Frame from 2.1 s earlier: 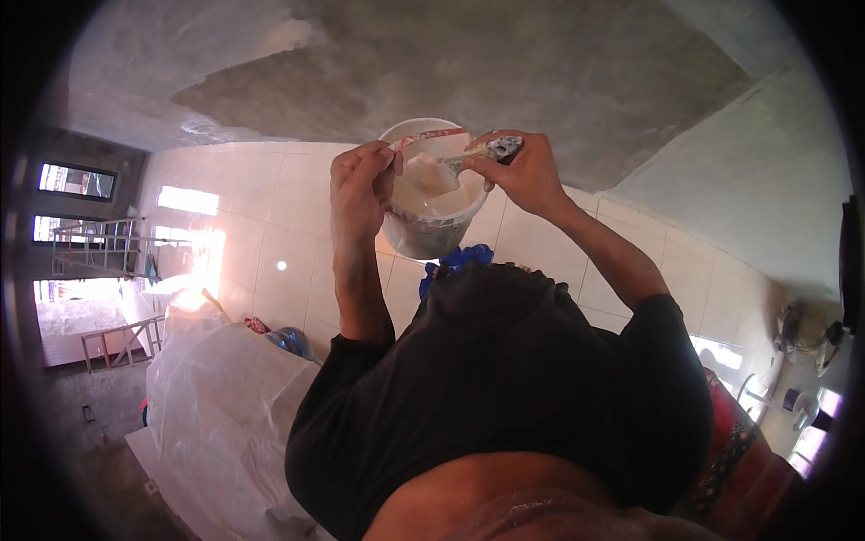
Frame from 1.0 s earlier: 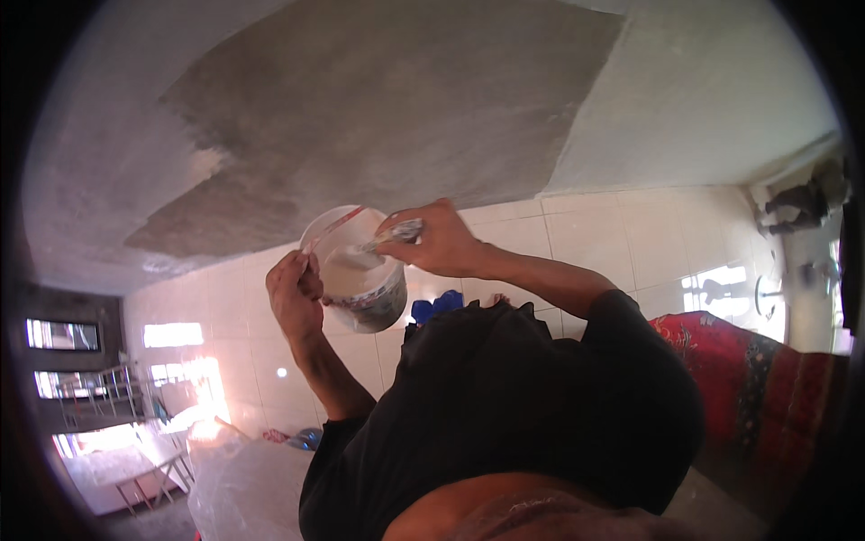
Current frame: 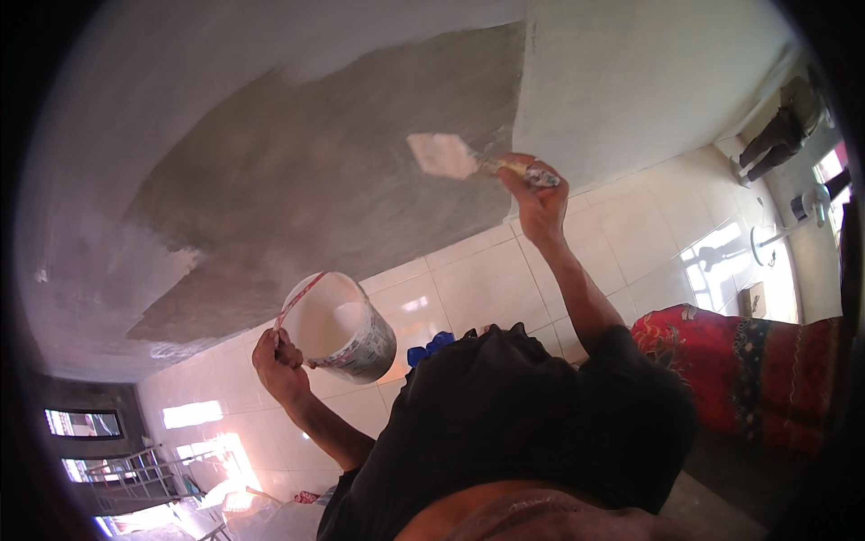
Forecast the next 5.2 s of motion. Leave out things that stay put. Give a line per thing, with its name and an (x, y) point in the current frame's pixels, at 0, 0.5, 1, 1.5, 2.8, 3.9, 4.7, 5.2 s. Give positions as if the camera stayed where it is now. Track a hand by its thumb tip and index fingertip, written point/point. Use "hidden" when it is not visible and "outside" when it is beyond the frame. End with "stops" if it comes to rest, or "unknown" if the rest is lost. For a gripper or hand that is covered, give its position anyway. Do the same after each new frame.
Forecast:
white paint bucket: (339, 327) (338, 339) (338, 337) (338, 338) (335, 349) (331, 340) (355, 329) (359, 322)
paintbrush: (480, 164) (561, 63) (538, 53) (507, 60) (569, 45) (343, 242) (362, 311) (365, 296)
left hand: (266, 332)/(280, 340) (251, 351)/(263, 355) (249, 355)/(262, 355) (251, 355)/(264, 362) (262, 365)/(275, 369) (278, 351)/(292, 362) (311, 316)/(327, 328) (316, 310)/(332, 321)
right hand: (502, 174)/(503, 162) (565, 73)/(569, 68) (539, 63)/(544, 58) (508, 72)/(513, 65) (566, 49)/(571, 48) (354, 236)/(347, 227) (368, 315)/(364, 306) (379, 297)/(362, 290)

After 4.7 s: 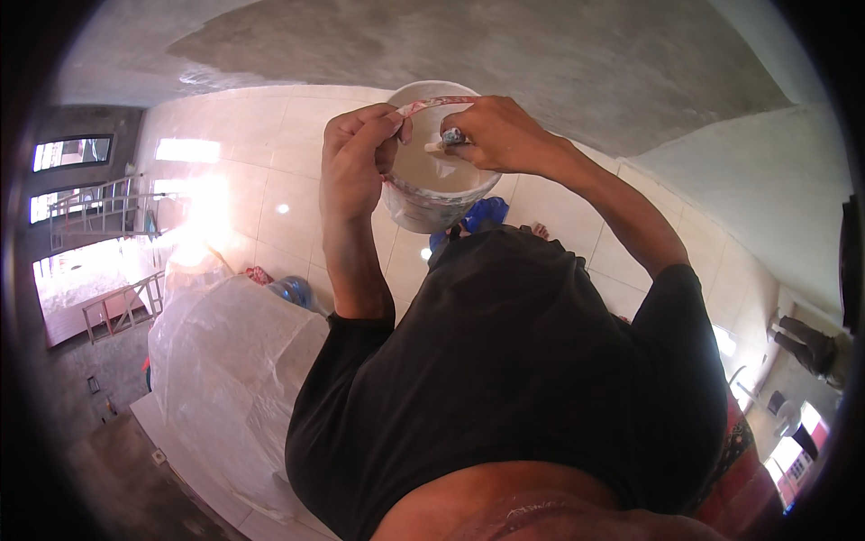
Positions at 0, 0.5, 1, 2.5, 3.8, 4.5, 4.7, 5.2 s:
white paint bucket: (437, 162) (447, 156) (445, 147) (444, 153) (445, 157) (445, 156) (448, 150) (426, 146)
paintbrush: (446, 141) (467, 128) (470, 132) (472, 117) (473, 116) (584, 164) (723, 154) (784, 157)
left hand: (391, 113)/(401, 138) (403, 109)/(414, 134) (387, 95)/(402, 120) (367, 106)/(382, 127) (366, 103)/(378, 122) (358, 98)/(365, 116) (352, 97)/(362, 114) (305, 102)/(324, 111)
right hand: (451, 149)/(451, 136) (481, 140)/(468, 121) (478, 134)/(473, 119) (477, 139)/(484, 124) (479, 133)/(483, 118) (599, 184)/(609, 164) (721, 177)/(724, 173) (778, 165)/(783, 167)

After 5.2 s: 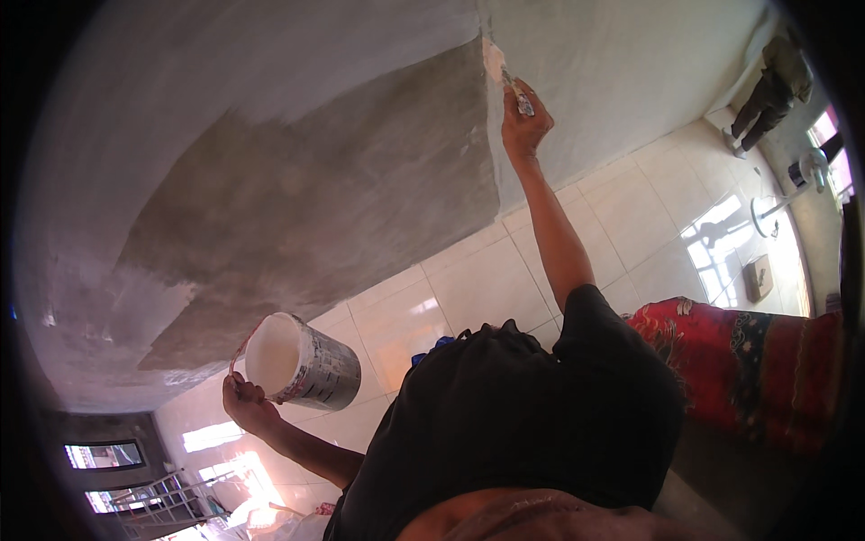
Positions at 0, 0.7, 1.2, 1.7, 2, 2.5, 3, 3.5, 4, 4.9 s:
white paint bucket: (303, 361) (304, 363) (302, 368) (301, 376) (299, 376) (298, 377) (297, 382) (296, 382) (296, 383) (281, 384)
paintbrush: (507, 77) (442, 84) (491, 65) (376, 106) (361, 116) (452, 76) (338, 142) (483, 66) (298, 170) (277, 357)
left hand: (224, 378)/(235, 378) (220, 385)/(233, 384) (224, 390)/(236, 387) (225, 396)/(237, 394) (225, 399)/(237, 397) (230, 395)/(242, 392) (234, 396)/(246, 396) (232, 402)/(244, 400) (232, 393)/(243, 396) (240, 376)/(252, 383)
right hand: (510, 90)/(518, 82) (449, 98)/(455, 88) (491, 76)/(497, 69) (382, 123)/(386, 113) (371, 125)/(375, 115) (450, 89)/(458, 82) (346, 150)/(351, 140) (480, 74)/(488, 69) (309, 181)/(311, 168) (286, 356)/(278, 347)

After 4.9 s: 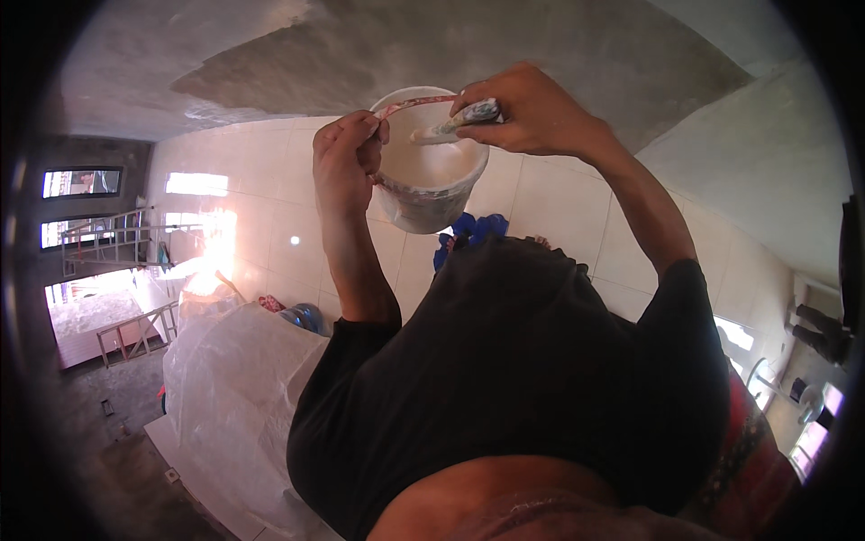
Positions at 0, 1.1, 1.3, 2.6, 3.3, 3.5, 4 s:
white paint bucket: (427, 162) (442, 162) (444, 161) (384, 188) (352, 166) (359, 163) (375, 161)
paintbrush: (453, 124) (451, 142) (461, 136) (430, 143) (396, 143) (377, 129) (394, 138)
left hand: (366, 115)/(379, 136) (403, 113)/(413, 135) (403, 117)/(414, 140) (360, 132)/(376, 152) (313, 130)/(326, 150) (306, 129)/(317, 148) (307, 125)/(320, 138)
right hand: (473, 134)/(465, 115) (477, 155)/(466, 141) (482, 157)/(461, 134) (441, 136)/(439, 129) (398, 150)/(400, 139) (389, 140)/(389, 124) (395, 142)/(398, 132)

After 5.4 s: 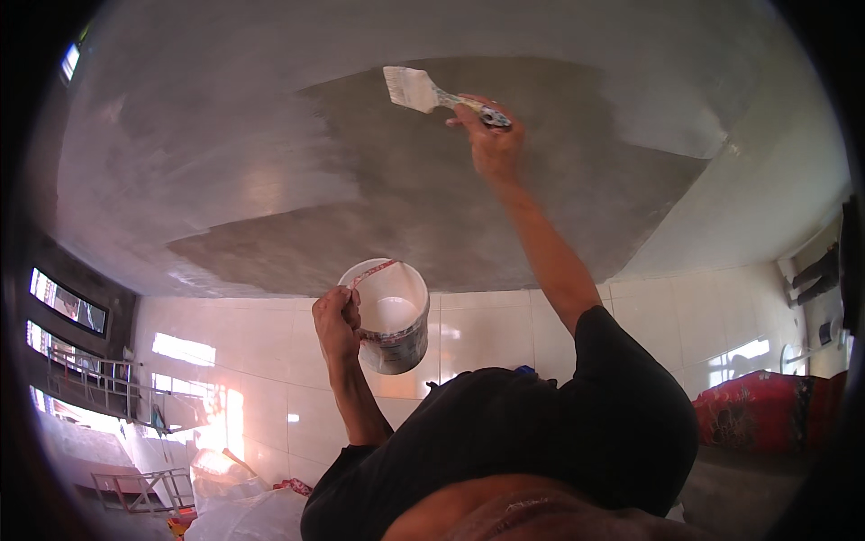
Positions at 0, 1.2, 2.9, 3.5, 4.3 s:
white paint bucket: (387, 316) (384, 330) (380, 330) (377, 331) (376, 340)
paintbrush: (446, 99) (531, 88) (466, 85) (532, 79) (458, 73)
left hand: (343, 291)/(353, 304) (325, 297)/(334, 309) (331, 314)/(342, 325) (328, 320)/(341, 330) (312, 325)/(320, 343)
right hand: (462, 107)/(463, 99) (539, 98)/(547, 94) (456, 98)/(465, 94) (521, 86)/(530, 83) (457, 79)/(465, 75)

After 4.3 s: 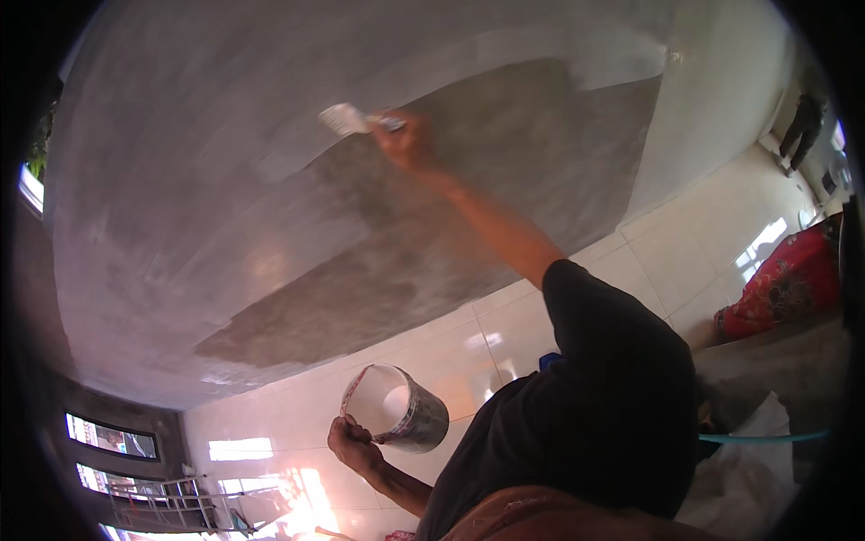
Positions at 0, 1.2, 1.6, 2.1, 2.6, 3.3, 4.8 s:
paintbrush: (365, 122) (402, 367) (394, 378) (394, 378) (390, 373) (388, 382) (416, 363)
left hand: (336, 417)/(349, 429) (335, 391)/(349, 400) (339, 386)/(353, 396) (343, 385)/(357, 394) (337, 390)/(352, 399) (333, 399)/(350, 410) (362, 377)/(373, 387)
right hand: (367, 128)/(374, 120) (417, 366)/(407, 353) (405, 380)/(399, 370) (407, 382)/(404, 372) (405, 380)/(396, 368) (402, 386)/(390, 377) (427, 374)/(419, 365)

